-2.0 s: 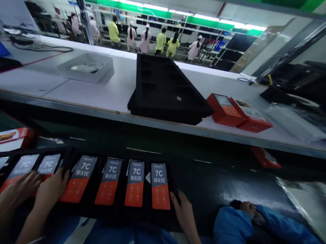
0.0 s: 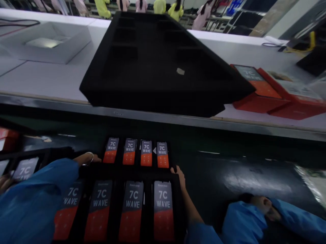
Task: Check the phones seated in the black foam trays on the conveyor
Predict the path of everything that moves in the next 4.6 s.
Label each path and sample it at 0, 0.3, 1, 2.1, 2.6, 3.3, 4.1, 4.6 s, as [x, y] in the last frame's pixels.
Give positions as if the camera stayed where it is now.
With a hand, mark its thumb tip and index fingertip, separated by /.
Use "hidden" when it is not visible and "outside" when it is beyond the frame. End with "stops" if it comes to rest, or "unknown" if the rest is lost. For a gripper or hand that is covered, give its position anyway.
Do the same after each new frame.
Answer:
black foam tray of phones: [137, 153] [138, 160] stops
7C Wave phone: [163, 209] [163, 209] [172, 230] [166, 225] [165, 224] [164, 224] [163, 219] [163, 220]
right hand: [172, 168]/[175, 167] [175, 174]/[177, 173] outside/[176, 221] [177, 233]/[172, 212] [179, 227]/[171, 213] [179, 224]/[170, 213] [166, 224]/[162, 210] [178, 232]/[175, 230]

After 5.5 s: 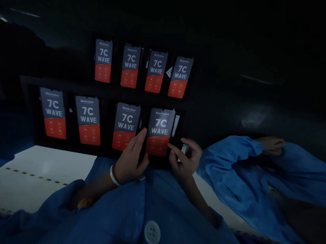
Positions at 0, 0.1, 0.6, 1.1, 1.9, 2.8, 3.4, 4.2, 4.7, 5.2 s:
7C Wave phone: [126, 126] [126, 126] [126, 126] [130, 125] [130, 127] [134, 125] [135, 125] [136, 125] stops
left hand: [146, 153]/[147, 129] [146, 153]/[147, 129] [143, 153]/[145, 130] [119, 141]/[110, 118] [118, 140]/[109, 115] [117, 139]/[109, 112] [119, 140]/[108, 114] [118, 140]/[114, 117] [118, 141]/[111, 116] [118, 142]/[111, 116]
right hand: [174, 149]/[170, 145] [174, 146]/[170, 142] [173, 148]/[169, 143] [127, 147]/[144, 127] [128, 139]/[142, 125] [129, 137]/[143, 123] [132, 135]/[143, 123] [131, 136]/[142, 123] [134, 140]/[140, 124] [132, 132]/[132, 119]

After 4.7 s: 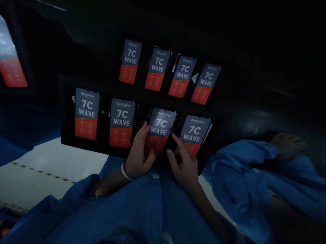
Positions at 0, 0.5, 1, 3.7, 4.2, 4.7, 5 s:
right hand: [169, 149]/[173, 133] [167, 141]/[165, 127] [175, 145]/[172, 139] unknown

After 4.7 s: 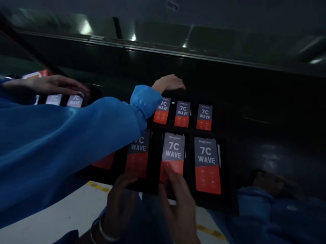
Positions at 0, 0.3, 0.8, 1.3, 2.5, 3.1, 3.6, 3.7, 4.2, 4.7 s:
left hand: [168, 134]/[176, 135] [131, 168]/[125, 148] [127, 164]/[122, 144] unknown
right hand: [164, 181]/[165, 164] [135, 163]/[147, 145] [139, 157]/[151, 143] [142, 155]/[151, 143] [143, 155]/[151, 142] [144, 153]/[150, 138] [142, 156]/[150, 138] [146, 154]/[151, 136] [148, 149]/[145, 137] [152, 149]/[149, 134]

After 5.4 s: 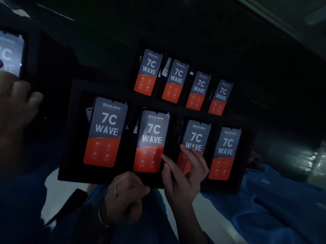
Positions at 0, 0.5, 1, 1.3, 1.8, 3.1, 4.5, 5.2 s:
left hand: [137, 192]/[149, 191] [138, 192]/[148, 194] [117, 187]/[126, 188] [82, 149]/[77, 133] [80, 136]/[87, 115] [81, 136]/[86, 116] [80, 136]/[86, 114] [66, 130]/[65, 108]
right hand: [168, 162]/[163, 155] [164, 155]/[160, 149] [137, 182]/[135, 159] [104, 154]/[127, 129] [103, 143]/[125, 125] [101, 142]/[124, 124] [104, 141]/[123, 123] [109, 140]/[124, 123]

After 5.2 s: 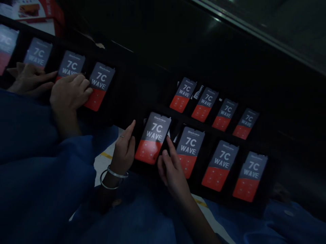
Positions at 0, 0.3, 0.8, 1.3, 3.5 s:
right hand: [164, 148]/[168, 136] [164, 149]/[167, 137] [163, 147]/[166, 137] [159, 148]/[164, 137] [161, 154]/[155, 149]

